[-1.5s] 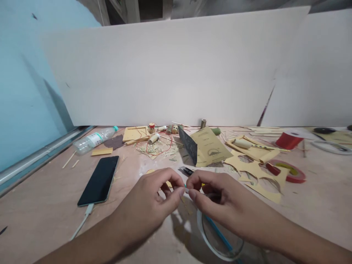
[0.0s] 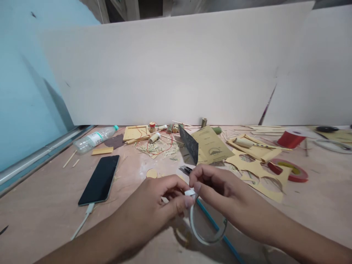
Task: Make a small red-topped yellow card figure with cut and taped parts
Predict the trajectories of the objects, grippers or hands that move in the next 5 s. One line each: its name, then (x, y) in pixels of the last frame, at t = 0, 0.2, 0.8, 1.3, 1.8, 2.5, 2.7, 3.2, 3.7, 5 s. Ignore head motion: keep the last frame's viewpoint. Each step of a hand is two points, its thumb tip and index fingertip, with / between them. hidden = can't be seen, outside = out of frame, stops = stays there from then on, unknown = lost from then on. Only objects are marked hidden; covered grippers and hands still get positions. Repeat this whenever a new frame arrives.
white double-sided tape roll: (208, 219) (213, 226) (214, 228) (217, 235) (201, 193) (206, 206) (229, 205) (228, 208) stops
small piece of white tape: hidden hidden hidden hidden (184, 181) (183, 180) (184, 202) (191, 216) (201, 179) hidden
tiny yellow card sliver: hidden hidden hidden hidden (182, 231) (182, 231) (182, 231) (182, 231) (182, 231) (191, 222)
left hand: (198, 203)/(197, 204) (191, 189)/(192, 192) (189, 180)/(187, 191) (186, 191)/(192, 196) (183, 178)/(182, 185) (184, 176)/(178, 177) (189, 198)/(178, 190) (189, 203)/(179, 196) (185, 184)/(180, 190) (198, 192)/(186, 193)
right hand: (191, 183)/(195, 192) (187, 182)/(195, 194) (187, 190)/(196, 196) (189, 189)/(197, 195) (200, 166)/(194, 167) (192, 176)/(192, 181) (206, 188)/(206, 189) (192, 211)/(185, 208) (196, 180)/(203, 183) (195, 216)/(199, 227)

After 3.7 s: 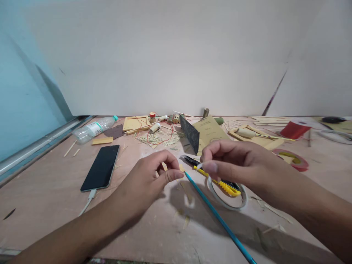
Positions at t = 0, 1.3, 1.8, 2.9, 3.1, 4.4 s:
small piece of white tape: (201, 166) hidden (186, 187) (189, 166) (187, 170) (188, 170)
tiny yellow card sliver: (180, 212) (189, 205) (187, 186) (185, 169) (187, 166) (189, 167)
left hand: (184, 171)/(179, 176) (198, 177)/(185, 179) (201, 176)/(183, 180) (185, 164)/(185, 170) (185, 166)/(184, 171) (188, 169)/(189, 174)
right hand: (196, 166)/(202, 169) (194, 199)/(198, 209) (191, 185)/(191, 186) (190, 163)/(197, 168) (187, 167)/(193, 174) (187, 169)/(194, 173)

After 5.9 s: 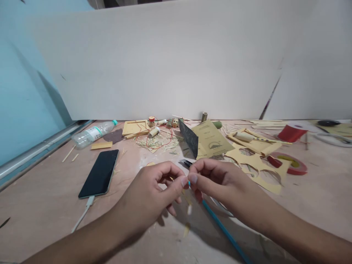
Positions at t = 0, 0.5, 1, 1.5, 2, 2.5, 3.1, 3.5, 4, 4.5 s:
tiny yellow card sliver: (188, 178) (190, 174) (188, 176) (187, 175) (185, 175) (185, 180) (175, 216) stops
left hand: (189, 177)/(188, 187) (191, 186)/(190, 174) (185, 183)/(192, 178) (191, 172)/(186, 178) (188, 172)/(183, 180) (188, 176)/(185, 180) (171, 210)/(174, 216) (180, 183)/(181, 195) (180, 174)/(180, 186) (198, 188)/(196, 187)
right hand: (186, 177)/(192, 186) (186, 173)/(195, 184) (187, 171)/(198, 188) (185, 172)/(191, 184) (181, 180)/(189, 186) (178, 182)/(188, 187) (187, 181)/(190, 189) (197, 160)/(194, 167) (216, 178)/(210, 174) (213, 175)/(211, 180)

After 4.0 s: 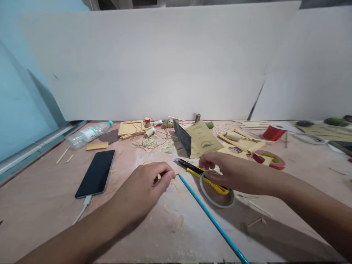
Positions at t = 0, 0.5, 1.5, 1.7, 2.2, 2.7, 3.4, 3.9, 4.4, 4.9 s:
white double-sided tape roll: (217, 190) (213, 195) (216, 213) (216, 210) (218, 219) (210, 189) (242, 195) (238, 193) stops
small piece of white tape: hidden hidden hidden hidden hidden (184, 179) (191, 216) (192, 207) (202, 168) (196, 172)
left hand: (174, 171)/(175, 182) (190, 183)/(189, 182) (188, 186)/(187, 192) (192, 190)/(191, 193) (186, 189)/(191, 198) (181, 178)/(182, 182) (191, 198)/(176, 195) (190, 197)/(175, 192) (182, 184)/(181, 188) (181, 222)/(183, 220)
right hand: (208, 175)/(203, 171) (205, 171)/(203, 176) (194, 194)/(194, 194) (194, 190)/(195, 193) (192, 193)/(194, 195) (200, 162)/(194, 164) (207, 176)/(205, 169) (196, 207)/(187, 206) (198, 167)/(202, 173) (196, 172)/(198, 178)

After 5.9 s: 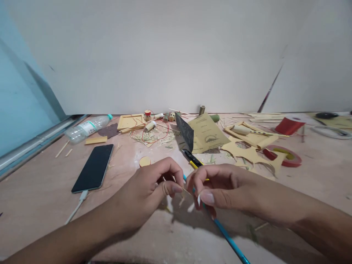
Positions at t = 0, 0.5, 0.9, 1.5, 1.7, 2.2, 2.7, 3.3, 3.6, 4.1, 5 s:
small piece of white tape: (199, 199) (193, 184) (191, 186) (189, 184) (189, 185) (189, 184) (189, 183) (189, 183) (189, 183) (187, 184) (190, 185)
small yellow card leaf shape: (186, 191) (188, 182) (188, 182) (190, 179) (190, 180) (190, 180) (190, 179) (189, 179) (189, 179) (188, 181) (195, 181)
left hand: (181, 182)/(181, 187) (184, 185)/(183, 187) (188, 179)/(186, 187) (185, 182)/(186, 190) (183, 186)/(184, 193) (183, 187)/(188, 190) (183, 185)/(187, 190) (183, 186)/(186, 191) (187, 186)/(188, 189) (184, 184)/(184, 191) (191, 184)/(184, 193)
right hand: (197, 198)/(200, 199) (192, 185)/(195, 185) (191, 182)/(194, 188) (191, 182)/(195, 187) (192, 187)/(196, 190) (191, 183)/(194, 188) (191, 183)/(195, 187) (190, 182)/(195, 187) (190, 182)/(195, 187) (190, 185)/(190, 185) (191, 168)/(195, 183)

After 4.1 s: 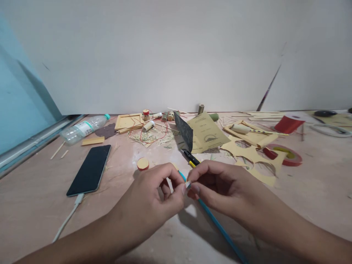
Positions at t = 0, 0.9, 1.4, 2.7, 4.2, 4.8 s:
left hand: (183, 186)/(184, 193) (190, 187)/(183, 195) (187, 177)/(185, 193) (188, 184)/(185, 196) (189, 184)/(182, 191) (191, 182)/(184, 189)
right hand: (189, 187)/(190, 187) (191, 169)/(195, 185) (186, 183)/(193, 189) (182, 186)/(189, 195) (184, 183)/(194, 190) (183, 185)/(193, 192)

